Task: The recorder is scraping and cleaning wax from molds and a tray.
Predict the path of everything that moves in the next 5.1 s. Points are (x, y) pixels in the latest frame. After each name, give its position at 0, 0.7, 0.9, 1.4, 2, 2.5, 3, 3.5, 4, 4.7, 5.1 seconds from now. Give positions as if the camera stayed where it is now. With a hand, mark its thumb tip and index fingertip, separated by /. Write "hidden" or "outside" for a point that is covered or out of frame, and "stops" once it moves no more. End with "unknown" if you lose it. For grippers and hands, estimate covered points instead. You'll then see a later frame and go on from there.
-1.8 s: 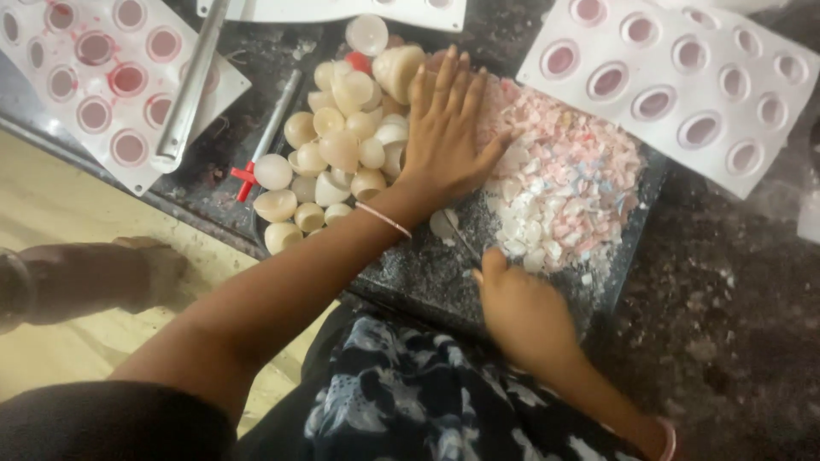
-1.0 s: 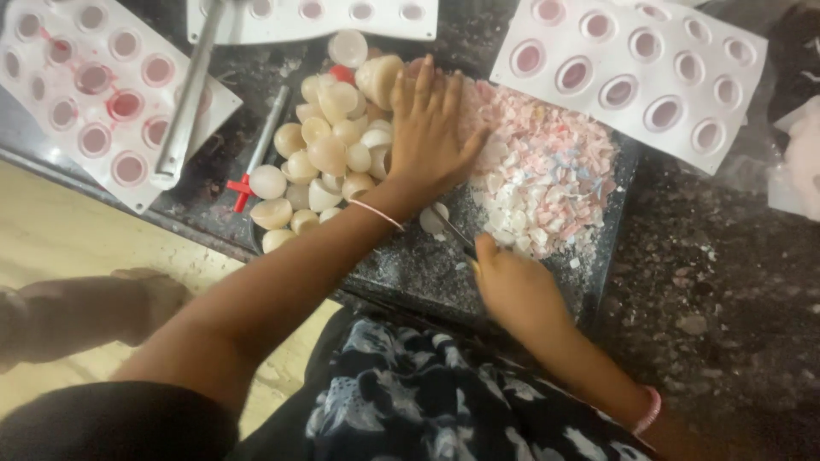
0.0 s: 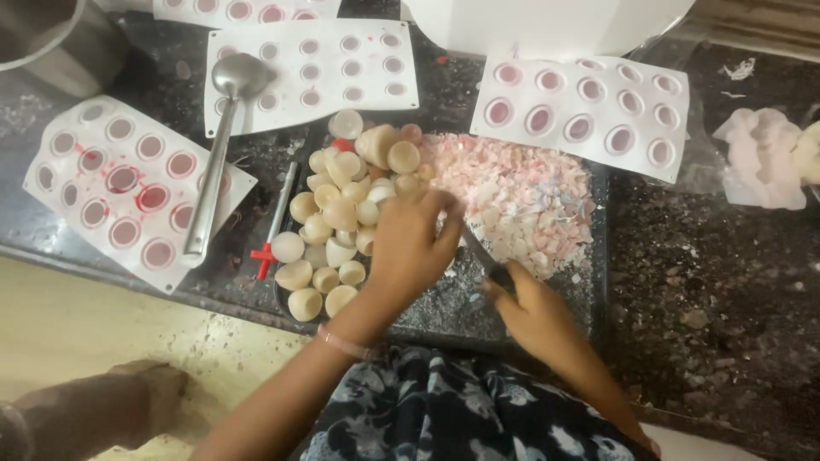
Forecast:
small knife with dark handle: (484, 259) (512, 237) (476, 248) (477, 245) (464, 264) (459, 238) (445, 242) (433, 244) (437, 244) (435, 249) (440, 241)
translucent white wax shell: (445, 224) (463, 258) (459, 256) (463, 261) (464, 283) (457, 264) (453, 257) (452, 261) (459, 260) (460, 259) (453, 250)
left hand: (460, 211)/(454, 206) (439, 241)/(469, 244) (441, 233)/(451, 254) (463, 267)/(460, 246) (463, 299)/(454, 297) (458, 272)/(456, 262) (457, 259)/(438, 252) (461, 274)/(462, 268) (453, 271)/(461, 258) (456, 271)/(451, 292) (460, 264)/(462, 263)
right hand: (484, 284)/(493, 280) (523, 262)/(510, 268) (454, 280)/(479, 287) (452, 273)/(482, 277) (459, 302)/(481, 295) (452, 279)/(469, 275) (443, 270)/(456, 273) (439, 293)/(461, 276) (444, 285)/(470, 279) (446, 290)/(468, 280) (453, 281)/(468, 261)

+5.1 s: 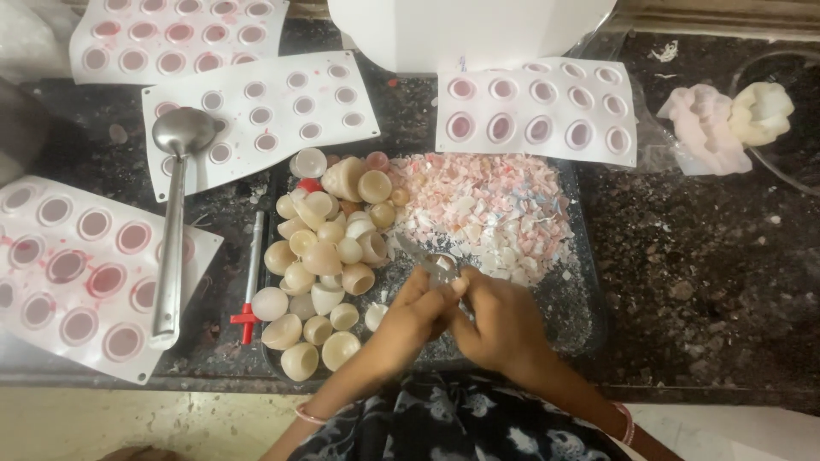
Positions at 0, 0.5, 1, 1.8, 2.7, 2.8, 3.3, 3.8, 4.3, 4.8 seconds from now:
small knife with dark handle: (429, 262) (436, 278) (487, 249) (503, 272) (528, 254) (522, 257) (503, 270) (494, 270) (483, 259) (489, 248)
translucent white wax shell: (441, 268) (454, 277) (477, 279) (498, 289) (520, 273) (521, 276) (516, 287) (504, 284) (501, 278) (525, 264)
left hand: (456, 283)/(455, 281) (462, 284)/(459, 274) (466, 285)/(468, 272) (492, 289)/(488, 271) (502, 257)/(527, 266) (510, 253)/(531, 268) (515, 282)/(529, 282) (492, 274)/(513, 277) (492, 264)/(516, 261) (530, 236)/(521, 221)
right hand: (451, 301)/(461, 277) (454, 303)/(461, 298) (516, 258)/(515, 298) (500, 314)/(536, 296) (528, 298)/(549, 271) (525, 300)/(549, 273) (529, 301)/(528, 282) (513, 305)/(525, 286) (514, 295)/(522, 285) (514, 279)/(531, 264)

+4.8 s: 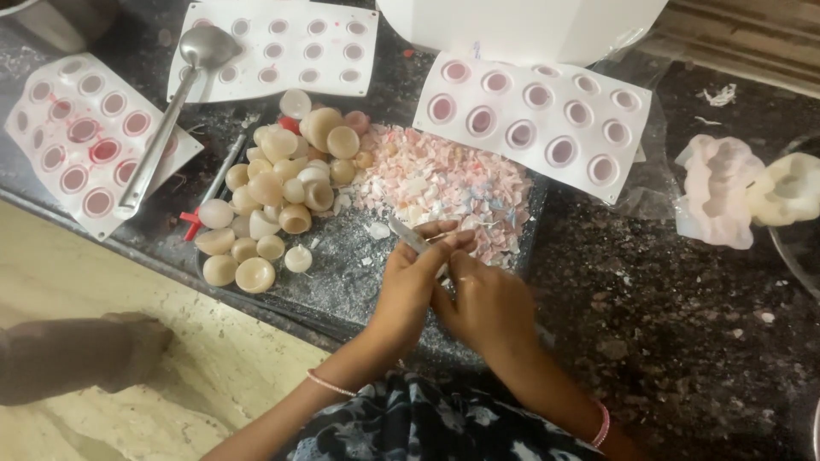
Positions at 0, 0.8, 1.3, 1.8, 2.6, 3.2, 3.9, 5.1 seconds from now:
small knife with dark handle: (416, 242) (408, 244) (423, 238) (429, 242) (465, 225) (445, 217) (424, 215) (437, 239)
translucent white wax shell: (439, 268) (437, 261) (436, 257) (429, 252) (418, 244) (384, 226) (379, 219) (419, 264)
left hand: (447, 241)/(456, 226) (445, 246)/(443, 226) (455, 253)/(449, 222) (450, 256)/(459, 226) (422, 250)/(417, 234) (379, 219)/(389, 210) (379, 215)/(392, 209) (431, 280)/(426, 259)
right hand: (427, 279)/(456, 272) (422, 285)/(437, 278) (433, 271)/(448, 268) (434, 277)/(436, 260) (486, 234)/(481, 239) (447, 233)/(449, 250) (427, 235)/(433, 233) (426, 267)/(451, 276)

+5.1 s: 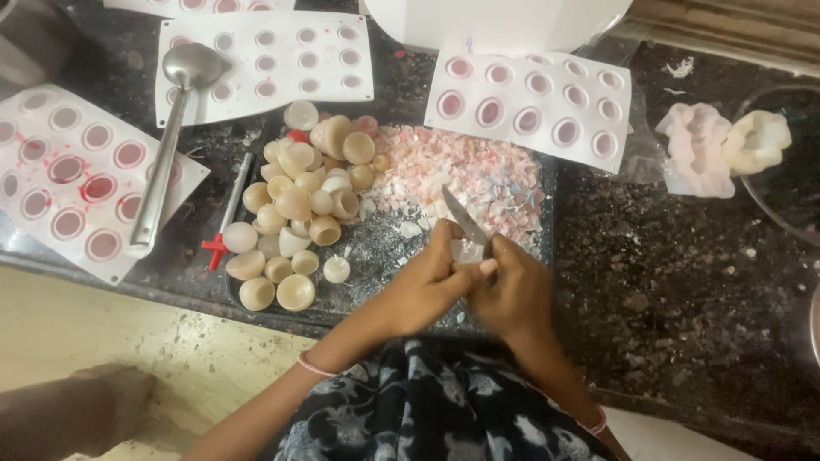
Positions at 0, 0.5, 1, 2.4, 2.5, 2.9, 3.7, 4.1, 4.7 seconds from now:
small knife with dark handle: (471, 228) (466, 230) (449, 227) hidden hidden hidden hidden hidden hidden
left hand: (486, 266)/(469, 248) (490, 262)/(485, 247) (468, 256)/(456, 249) (158, 395)/(125, 373) (106, 421)/(89, 408) (3, 459)/(15, 437) (46, 456)/(94, 427) outside outside
right hand: (466, 255)/(488, 262) (475, 257)/(492, 252) (458, 258)/(458, 253) (109, 310)/(120, 292) (71, 329)/(89, 285) (171, 304)/(183, 277) (253, 320)/(276, 309) (127, 371)/(148, 350) (182, 398)/(197, 386)

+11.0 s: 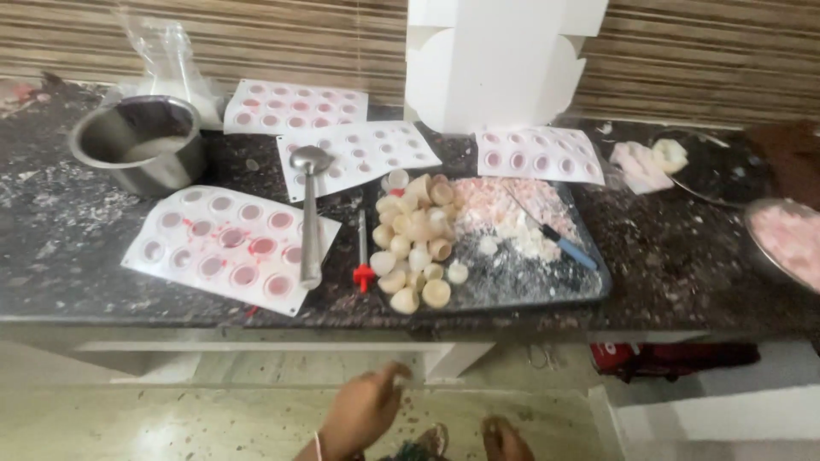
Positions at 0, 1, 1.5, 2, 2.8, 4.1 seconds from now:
small knife with dark handle: (545, 229) (522, 234) (531, 234) (509, 266) (504, 264) (502, 265)
translucent white wax shell: (488, 245) (488, 245) (477, 245) (477, 266) (470, 268) (475, 261)
left hand: (398, 394)/(403, 375) (436, 288)/(442, 275) (468, 265)/(474, 246) (485, 269)/(469, 269) (491, 204)/(468, 186) (470, 270)/(465, 269)

